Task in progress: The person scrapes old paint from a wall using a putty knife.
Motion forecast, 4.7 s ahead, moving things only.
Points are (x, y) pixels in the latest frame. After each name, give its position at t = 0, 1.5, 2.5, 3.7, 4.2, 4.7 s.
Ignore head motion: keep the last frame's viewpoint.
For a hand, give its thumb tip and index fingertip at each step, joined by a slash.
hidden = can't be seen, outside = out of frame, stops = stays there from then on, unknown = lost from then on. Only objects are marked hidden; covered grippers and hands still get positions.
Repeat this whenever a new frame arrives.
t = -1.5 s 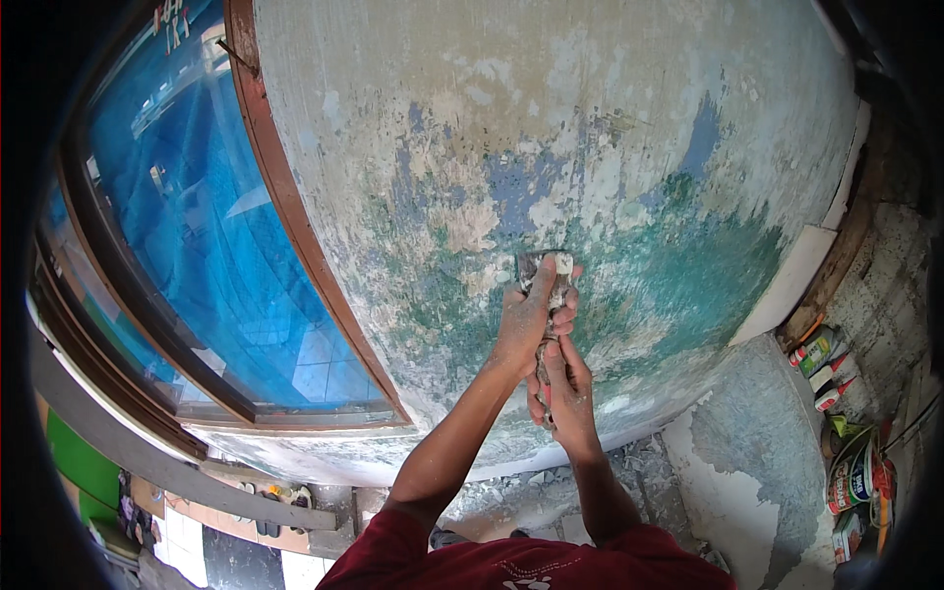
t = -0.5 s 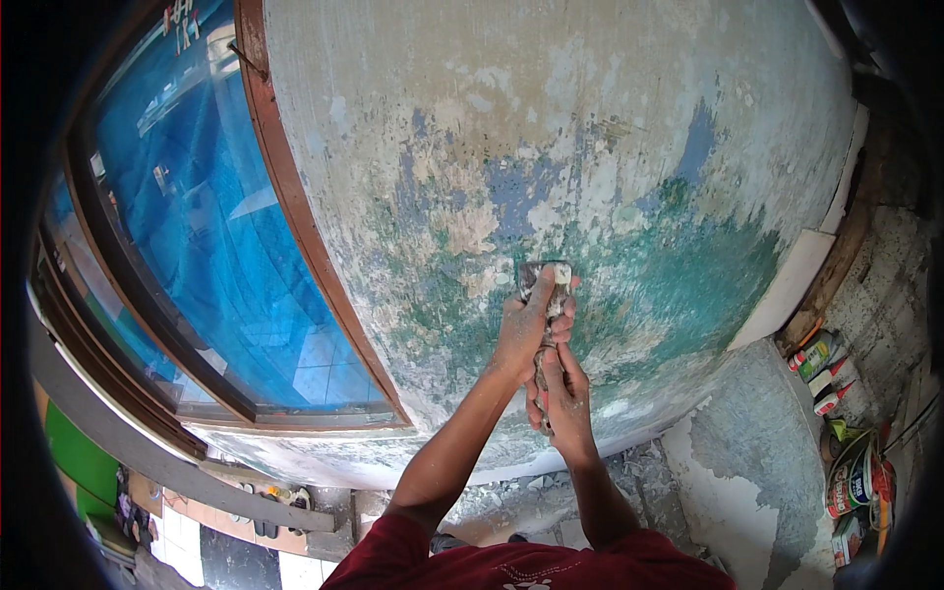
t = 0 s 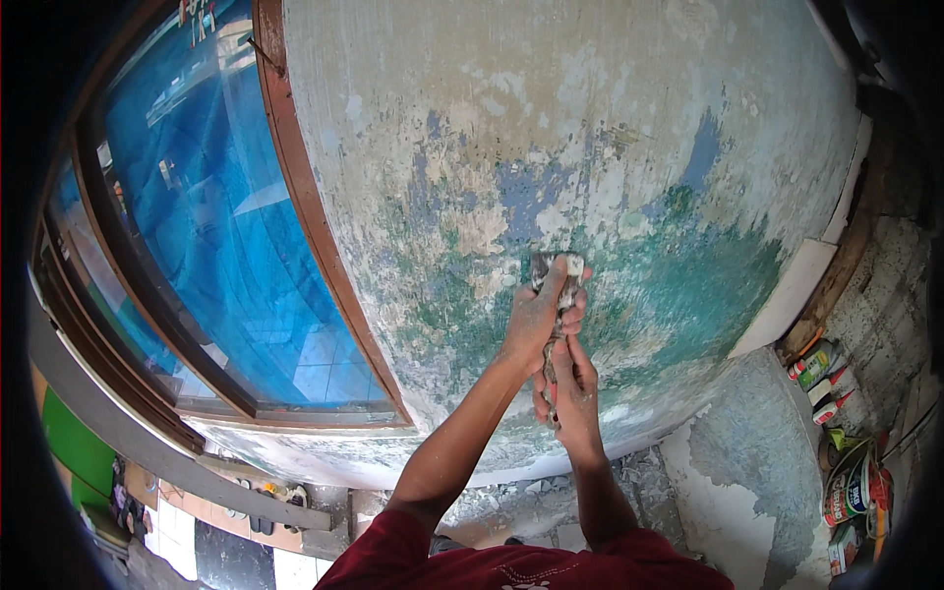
paint-stained metal putty knife: (555, 329) (558, 350) (562, 344) (556, 338) stops
left hand: (564, 261)/(587, 275) (568, 288)/(590, 305) (574, 281)/(594, 297) (566, 272)/(587, 287) (570, 275)/(592, 290) (569, 266)/(590, 283)
right hand: (560, 348)/(540, 341) (564, 364)/(544, 364) (570, 359)/(551, 360) (563, 353)/(543, 351) stops

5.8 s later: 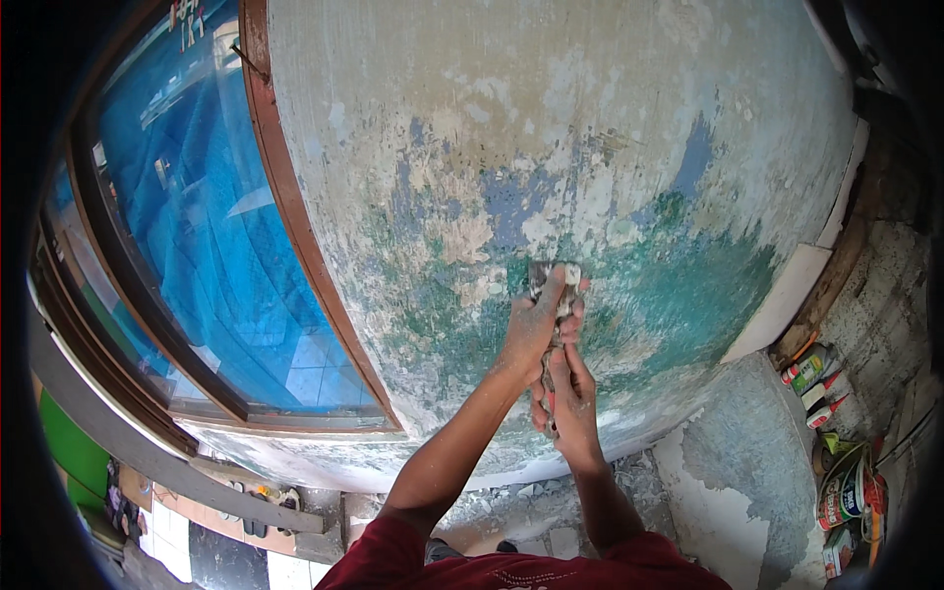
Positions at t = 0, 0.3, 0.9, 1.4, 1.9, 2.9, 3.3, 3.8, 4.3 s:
paint-stained metal putty knife: (553, 338) (556, 328) (558, 325) (560, 329) (560, 315) (558, 326) (553, 318) (548, 315) (550, 324)
left hand: (563, 272)/(586, 287) (567, 261)/(588, 277) (567, 254)/(590, 271) (570, 258)/(593, 276) (572, 236)/(593, 258) (565, 250)/(589, 273) (560, 244)/(586, 270) (563, 236)/(585, 258) (562, 250)/(586, 271)
right hand: (559, 353)/(540, 351) (562, 345)/(543, 343) (565, 342)/(545, 338) (567, 345)/(547, 345) (571, 325)/(548, 319) (566, 338)/(544, 336) (558, 335)/(537, 329) (556, 326)/(535, 323) (555, 340)/(535, 334)

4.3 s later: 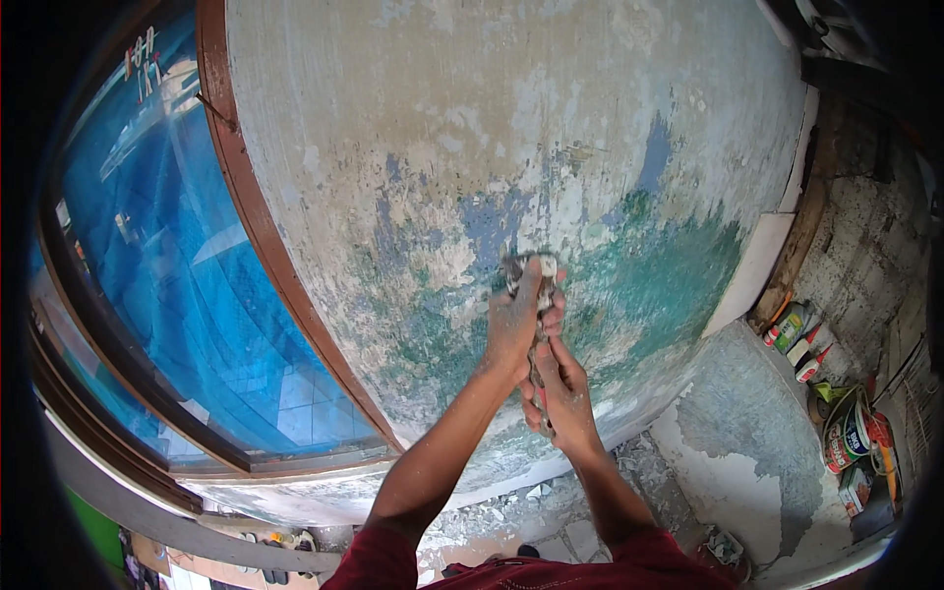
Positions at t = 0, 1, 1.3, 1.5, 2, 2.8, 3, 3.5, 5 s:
paint-stained metal putty knife: (537, 333) (538, 334) (537, 334) (539, 310) (536, 339) (542, 343) (547, 325) (553, 340) (558, 327)
left hand: (538, 263)/(562, 278) (540, 262)/(565, 284) (541, 263)/(565, 278) (543, 242)/(568, 260) (538, 271)/(561, 291) (538, 281)/(564, 295) (548, 258)/(569, 274) (554, 276)/(575, 289) (558, 262)/(578, 277)
right hand: (544, 348)/(523, 345) (545, 348)/(526, 342) (545, 347)/(526, 340) (545, 325)/(527, 312) (542, 351)/(524, 351) (548, 362)/(527, 363) (551, 343)/(532, 344) (561, 353)/(542, 358) (567, 345)/(547, 348)

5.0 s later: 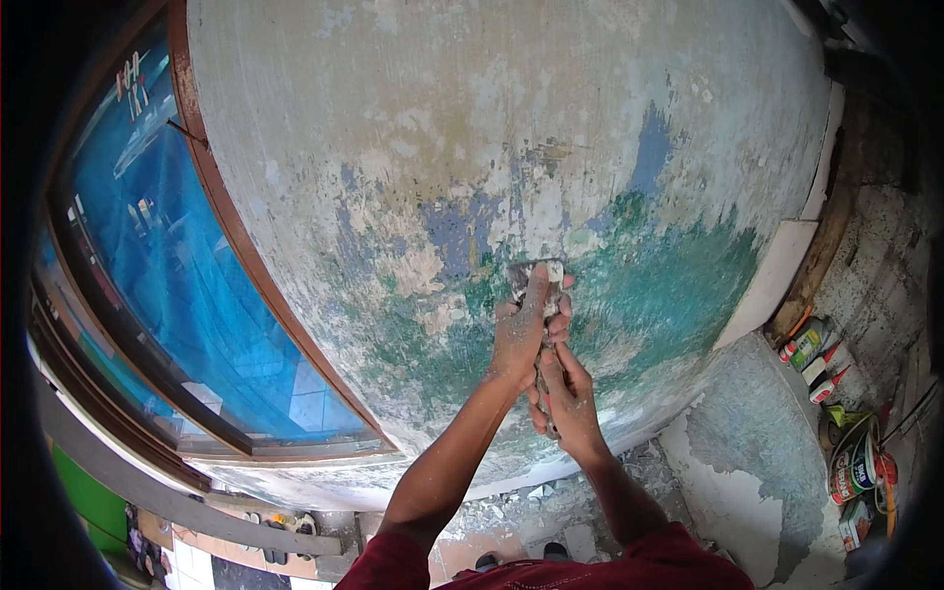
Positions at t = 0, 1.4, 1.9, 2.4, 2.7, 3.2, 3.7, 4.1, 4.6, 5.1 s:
paint-stained metal putty knife: (543, 339) (535, 337) (531, 332) (534, 337) (539, 335) (543, 294) (547, 325) (548, 323) (544, 284) (554, 292)
left hand: (545, 271)/(569, 286) (535, 267)/(561, 283) (529, 256)/(557, 276) (534, 258)/(563, 278) (544, 261)/(569, 280) (544, 219)/(572, 240) (545, 244)/(574, 264) (547, 244)/(572, 263) (544, 201)/(574, 223) (549, 206)/(579, 226)
right hand: (549, 360)/(531, 360) (541, 354)/(524, 353) (537, 351)/(517, 352) (538, 350)/(522, 353) (544, 349)/(527, 351) (549, 317)/(531, 309) (553, 338)/(535, 336) (550, 340)/(536, 342) (548, 301)/(530, 282) (558, 301)/(535, 311)

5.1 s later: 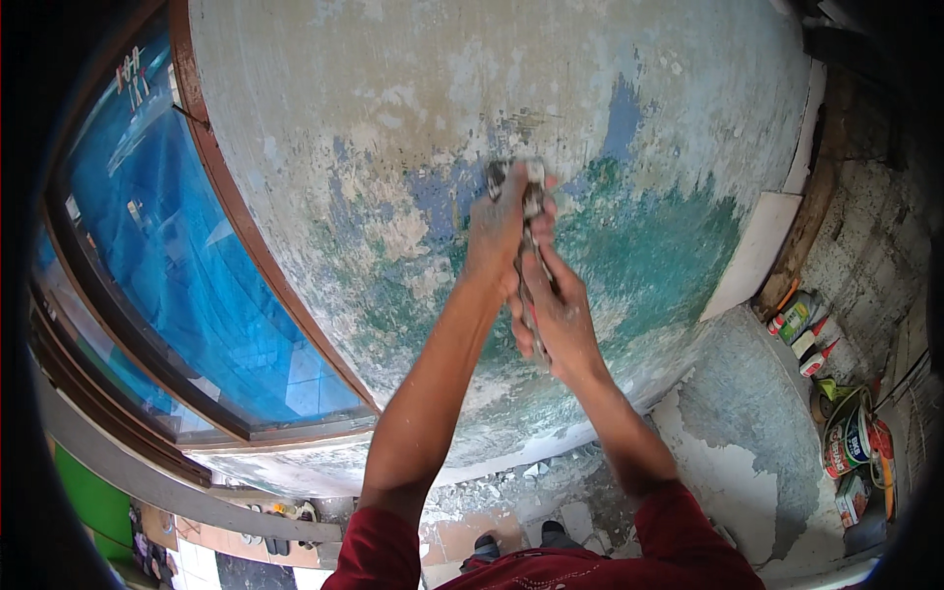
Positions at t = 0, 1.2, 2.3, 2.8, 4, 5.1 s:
paint-stained metal putty knife: (528, 251) (559, 426) (568, 433) (545, 434) (508, 321) (508, 311)
left hand: (520, 174)/(550, 192) (535, 420)/(559, 406) (460, 442)/(458, 438) (521, 419)/(520, 404) (502, 260)/(533, 266) (494, 251)/(529, 260)
right hand: (530, 257)/(511, 268) (574, 445)/(572, 418) (583, 448)/(581, 441) (555, 455)/(551, 436) (522, 348)/(522, 329) (520, 343)/(525, 333)

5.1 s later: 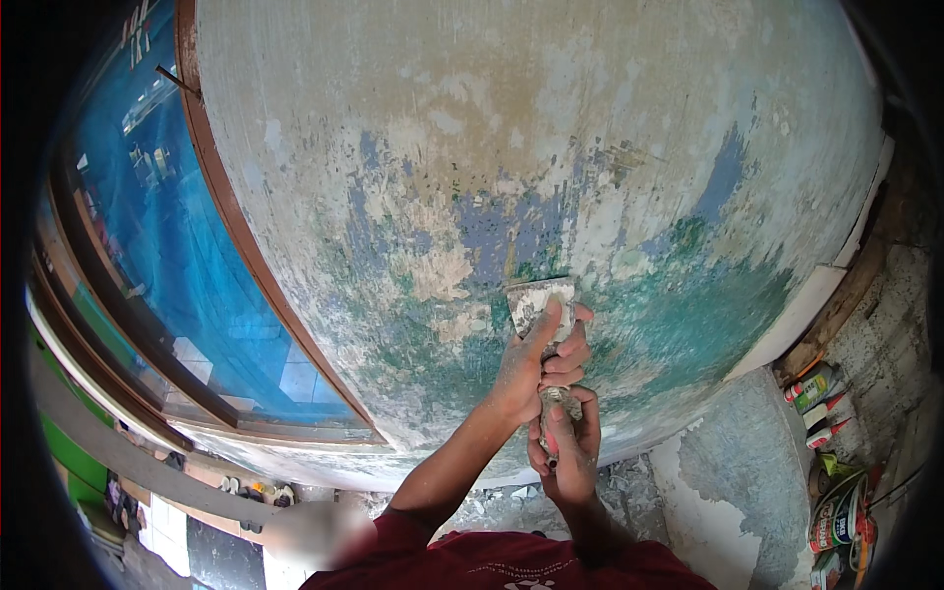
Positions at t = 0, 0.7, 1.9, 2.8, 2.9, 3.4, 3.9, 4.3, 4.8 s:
paint-stained metal putty knife: (550, 372) (545, 377) (535, 374) (491, 378) (475, 347) (473, 491) (483, 530) (585, 548) (690, 563)
left hand: (547, 300)/(585, 316) (546, 314)/(576, 329) (546, 308)/(569, 328) (492, 309)/(520, 324) (467, 271)/(501, 285) (456, 447)/(470, 440) (463, 482)/(470, 485) (559, 509)/(564, 508) (685, 518)/(692, 519)
right hand: (555, 410)/(562, 396) (551, 414)/(553, 401) (537, 410)/(536, 399) (495, 413)/(502, 400) (483, 388)/(486, 374) (481, 502)/(479, 511) (490, 543)/(488, 551) (593, 574)/(590, 574) (685, 570)/(674, 574)

